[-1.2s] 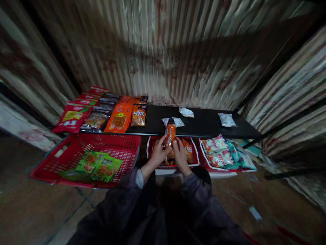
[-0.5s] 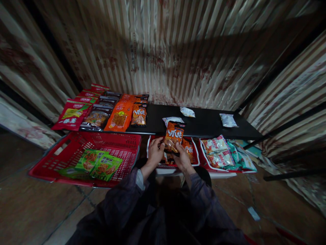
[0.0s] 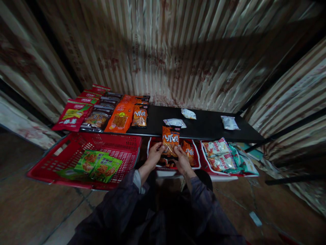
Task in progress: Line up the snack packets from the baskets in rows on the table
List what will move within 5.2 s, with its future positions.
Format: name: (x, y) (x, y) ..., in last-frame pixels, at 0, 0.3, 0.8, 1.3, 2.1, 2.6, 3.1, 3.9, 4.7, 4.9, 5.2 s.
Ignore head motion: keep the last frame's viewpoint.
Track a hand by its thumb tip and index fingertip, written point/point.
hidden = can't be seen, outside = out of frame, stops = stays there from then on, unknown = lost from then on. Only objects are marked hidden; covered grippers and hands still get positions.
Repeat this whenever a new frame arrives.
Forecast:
orange snack packet with black trim: (171, 141) (168, 141) (160, 136) (151, 132) (150, 131) (153, 127) (158, 112) (158, 104) (156, 103) stops
left hand: (166, 146)/(165, 144) (163, 146)/(162, 142) (154, 142)/(155, 135) (148, 137)/(146, 132) (147, 135)/(145, 131) unknown
right hand: (175, 146)/(174, 145) (172, 145)/(170, 145) (163, 140)/(161, 140) (153, 135)/(153, 136) (151, 134)/(152, 133) (153, 134)/(156, 131) (159, 120)/(160, 117) (158, 108)/(158, 108) (155, 108)/(159, 104) stops

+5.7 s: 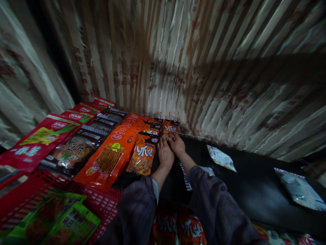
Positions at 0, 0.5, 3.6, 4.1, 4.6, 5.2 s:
orange snack packet with black trim: (170, 130) (170, 131) (176, 138) stops
orange snack packet with black trim: hidden hidden (170, 220) outside hidden hidden
right hand: (170, 139)/(173, 133) (171, 140)/(174, 134) (176, 243)/(176, 228) outside unknown

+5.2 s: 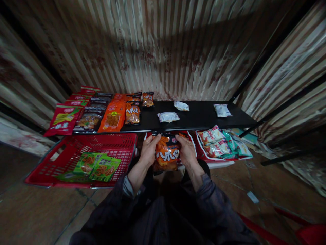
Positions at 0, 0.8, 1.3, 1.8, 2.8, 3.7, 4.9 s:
orange snack packet with black trim: (167, 152) (169, 150) (171, 147) (171, 148) (163, 140) (162, 151) (165, 145)
left hand: (163, 134)/(160, 138) (167, 148)/(167, 144) (169, 158)/(169, 152) (168, 160)/(168, 150) (163, 155)/(157, 144) (155, 128)/(155, 132) (153, 126)/(152, 128)
right hand: (175, 136)/(176, 139) (177, 132)/(179, 135) (178, 130)/(179, 132) (176, 131)/(178, 132) (171, 152)/(172, 151) (174, 161)/(174, 161) (178, 162)/(170, 154)

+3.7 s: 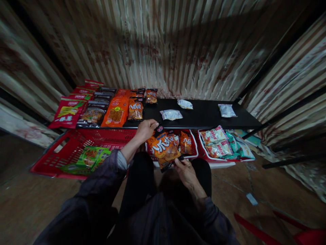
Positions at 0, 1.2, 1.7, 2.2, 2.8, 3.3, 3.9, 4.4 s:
orange snack packet with black trim: (164, 148) (167, 142) (166, 146) (165, 144) (166, 144) (164, 145) stops
left hand: (158, 125)/(157, 128) (155, 122)/(155, 124) (159, 125)/(155, 128) (153, 128)/(149, 129) stops
right hand: (175, 159)/(176, 159) (180, 160)/(172, 151) (171, 164)/(162, 157) (172, 163)/(163, 157) (177, 154)/(181, 149) (175, 157)/(180, 149) (176, 159)/(171, 148) (162, 163)/(171, 147)

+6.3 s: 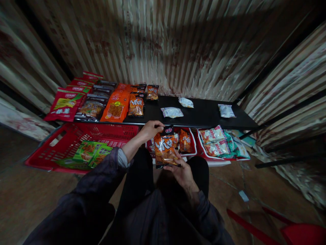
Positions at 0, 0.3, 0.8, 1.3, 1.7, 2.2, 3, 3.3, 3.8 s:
orange snack packet with black trim: (166, 148) (164, 150) (163, 146) (164, 144) (166, 142) (165, 142) (162, 121) (158, 110) (153, 97)
left hand: (164, 129)/(165, 128) (162, 127)/(162, 128) (160, 124)/(161, 125) (157, 124)/(156, 125) (155, 120)/(152, 125) (159, 124)/(158, 127) (162, 124)/(159, 122) (158, 114)/(155, 112) (153, 102)/(148, 97)
right hand: (175, 161)/(172, 149) (175, 158)/(172, 154) (168, 158)/(169, 154) (169, 156)/(172, 154) (170, 154)/(174, 153) (168, 155)/(170, 152) (162, 134)/(166, 131) (160, 121)/(161, 119) (155, 105)/(157, 101)

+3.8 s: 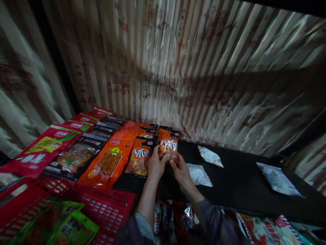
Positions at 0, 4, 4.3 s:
orange snack packet with black trim: (169, 146) (161, 148) (161, 148)
left hand: (168, 154)/(161, 145) (141, 122)/(146, 126) (143, 124)/(148, 126)
right hand: (170, 159)/(173, 151) (159, 121)/(154, 124) (158, 123)/(154, 126)

